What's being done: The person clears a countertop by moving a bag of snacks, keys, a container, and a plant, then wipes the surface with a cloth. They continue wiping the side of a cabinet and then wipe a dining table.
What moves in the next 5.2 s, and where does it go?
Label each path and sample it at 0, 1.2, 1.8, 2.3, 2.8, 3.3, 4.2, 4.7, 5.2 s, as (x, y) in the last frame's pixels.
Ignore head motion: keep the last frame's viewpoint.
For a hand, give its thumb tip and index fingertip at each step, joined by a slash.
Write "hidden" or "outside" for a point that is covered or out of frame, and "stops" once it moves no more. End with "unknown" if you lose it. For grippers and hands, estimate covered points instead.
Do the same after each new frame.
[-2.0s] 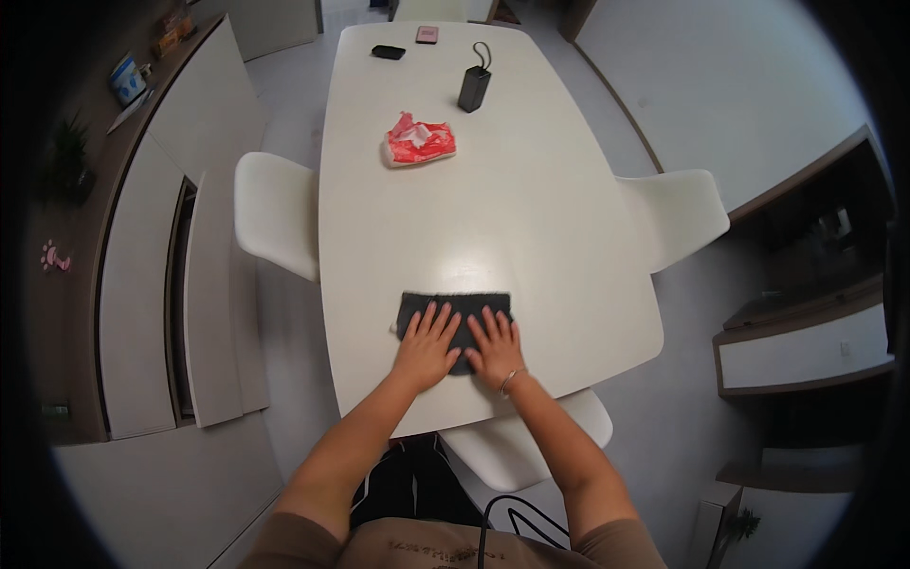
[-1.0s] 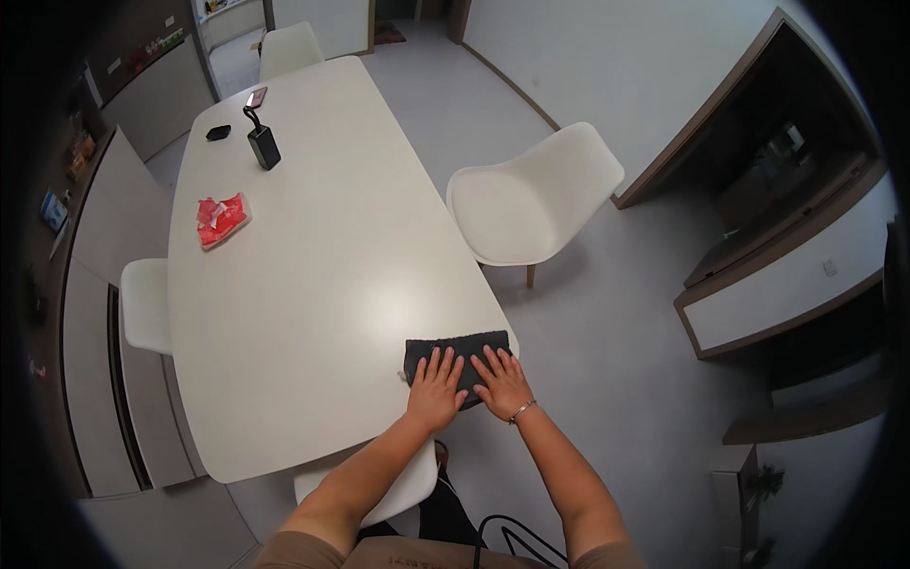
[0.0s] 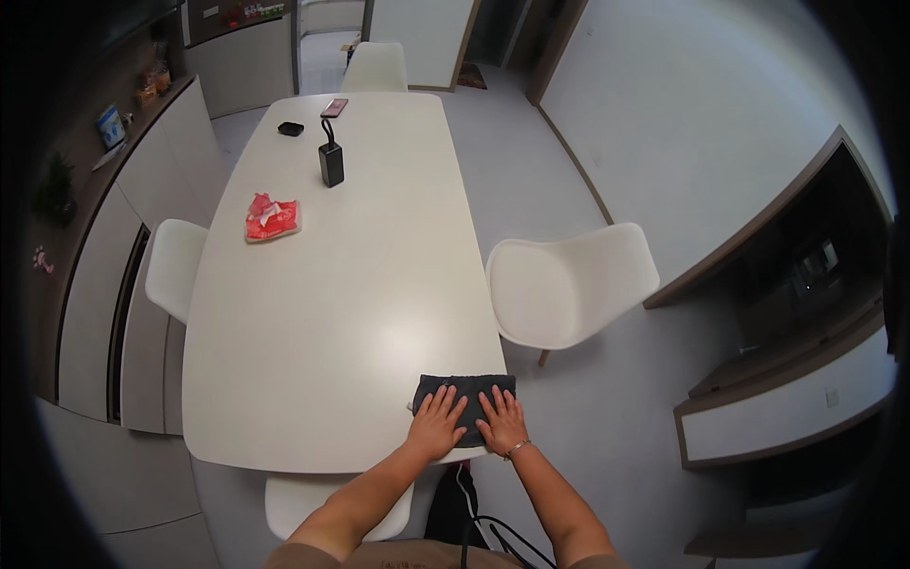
dark gray cloth: (464, 407) (463, 373) (442, 241) (427, 203) (359, 253) (359, 359) (421, 328) (442, 218) (441, 224)
left hand: (463, 429)/(464, 398) (466, 397)/(461, 365) (443, 256)/(437, 231) (429, 216)/(420, 195) (360, 273)/(345, 246) (366, 382)/(345, 353) (425, 351)/(411, 320) (444, 231)/(436, 208) (442, 238)/(434, 215)
right hand: (477, 422)/(481, 393) (476, 396)/(476, 363) (455, 258)/(454, 233) (440, 216)/(440, 195) unknown

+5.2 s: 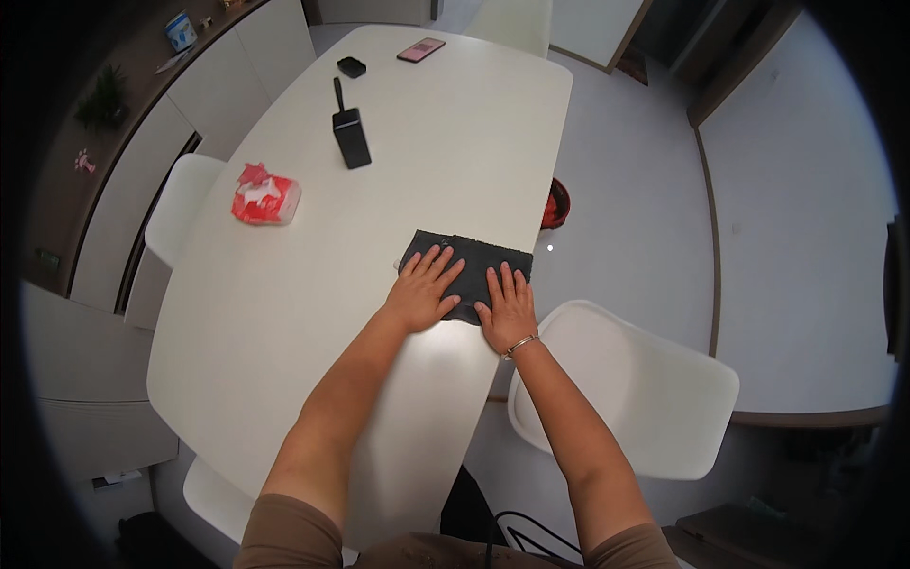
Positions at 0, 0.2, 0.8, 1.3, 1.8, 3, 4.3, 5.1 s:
dark gray cloth: (465, 277) (444, 339) (378, 499) (411, 444) (417, 369) (408, 217) (458, 258) (530, 138)
left hand: (456, 299)/(460, 261) (433, 362)/(440, 324) (370, 518)/(370, 495) (411, 468)/(401, 436) (423, 396)/(403, 364) (424, 244)/(401, 218) (486, 288)/(455, 266) (549, 157)/(526, 137)
right hand: (479, 308)/(493, 272) (458, 368)/(473, 332) (390, 522)/(398, 500) (432, 462)/(429, 433) (438, 383)/(431, 345) (430, 225)/(415, 195) (490, 264)/(464, 237) (551, 142)/(535, 123)

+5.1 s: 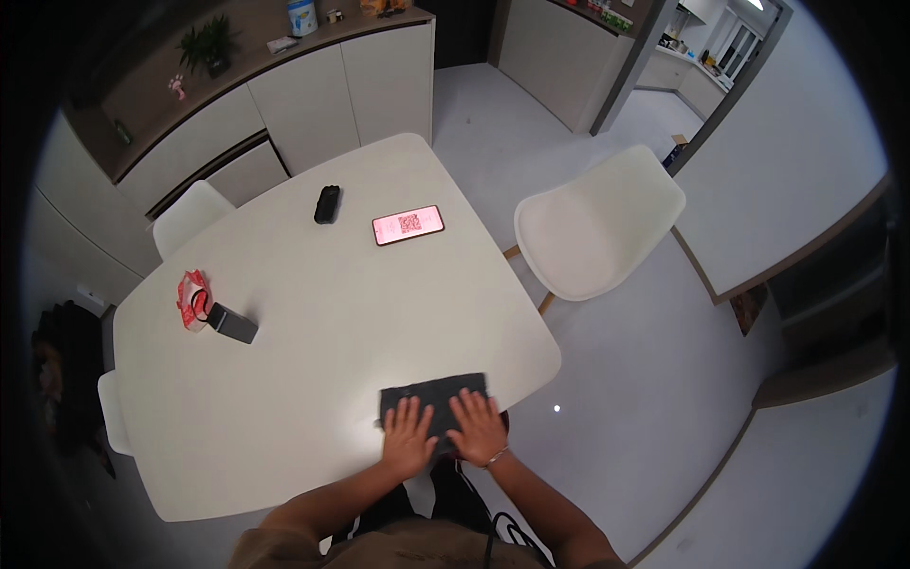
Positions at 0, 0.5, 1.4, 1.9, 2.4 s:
dark gray cloth: (434, 411) (470, 328) (343, 368) (348, 383) (344, 383)
left hand: (434, 442)/(428, 408) (472, 351)/(466, 321) (351, 393)/(335, 366) (352, 404)/(338, 377) (338, 418)/(314, 389)
right hand: (450, 432)/(455, 400) (485, 342)/(490, 309) (364, 378)/(355, 346) (451, 255)/(453, 240) (370, 393)/(357, 359)

